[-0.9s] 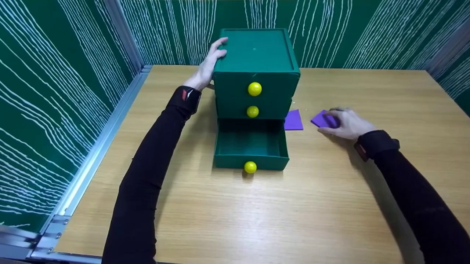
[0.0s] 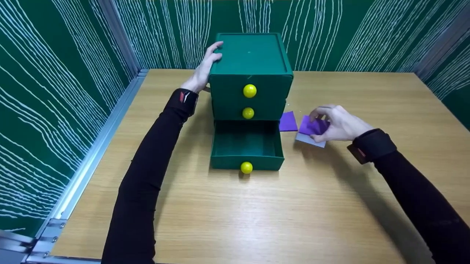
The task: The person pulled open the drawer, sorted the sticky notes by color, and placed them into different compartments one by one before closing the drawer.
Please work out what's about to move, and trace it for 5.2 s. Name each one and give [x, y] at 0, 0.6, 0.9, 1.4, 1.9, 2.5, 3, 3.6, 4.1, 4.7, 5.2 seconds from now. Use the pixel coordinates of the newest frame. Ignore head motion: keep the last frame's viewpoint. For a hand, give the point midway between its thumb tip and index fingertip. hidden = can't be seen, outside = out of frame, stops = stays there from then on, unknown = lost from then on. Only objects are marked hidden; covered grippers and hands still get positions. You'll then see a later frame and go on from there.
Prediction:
purple sticky note pad: [314, 129] [268, 137] [250, 138] [235, 141] [234, 149] stops
purple sticky note pad: [288, 122] [288, 122] [288, 122] [288, 122] [288, 122] [288, 122] [290, 127] [302, 132] [279, 132] [256, 135] [256, 148]
right hand: [321, 129] [281, 141] [264, 143] [248, 148] [286, 137] [297, 124] [299, 132] [312, 136] [291, 136] [268, 139] [272, 146]

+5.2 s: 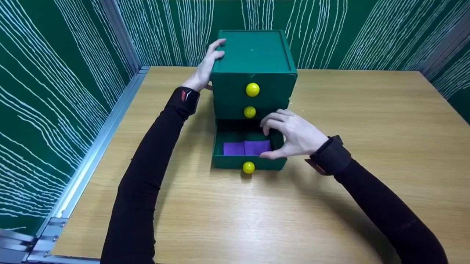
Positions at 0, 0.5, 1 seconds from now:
right hand: [274, 146] [267, 191] [272, 193]

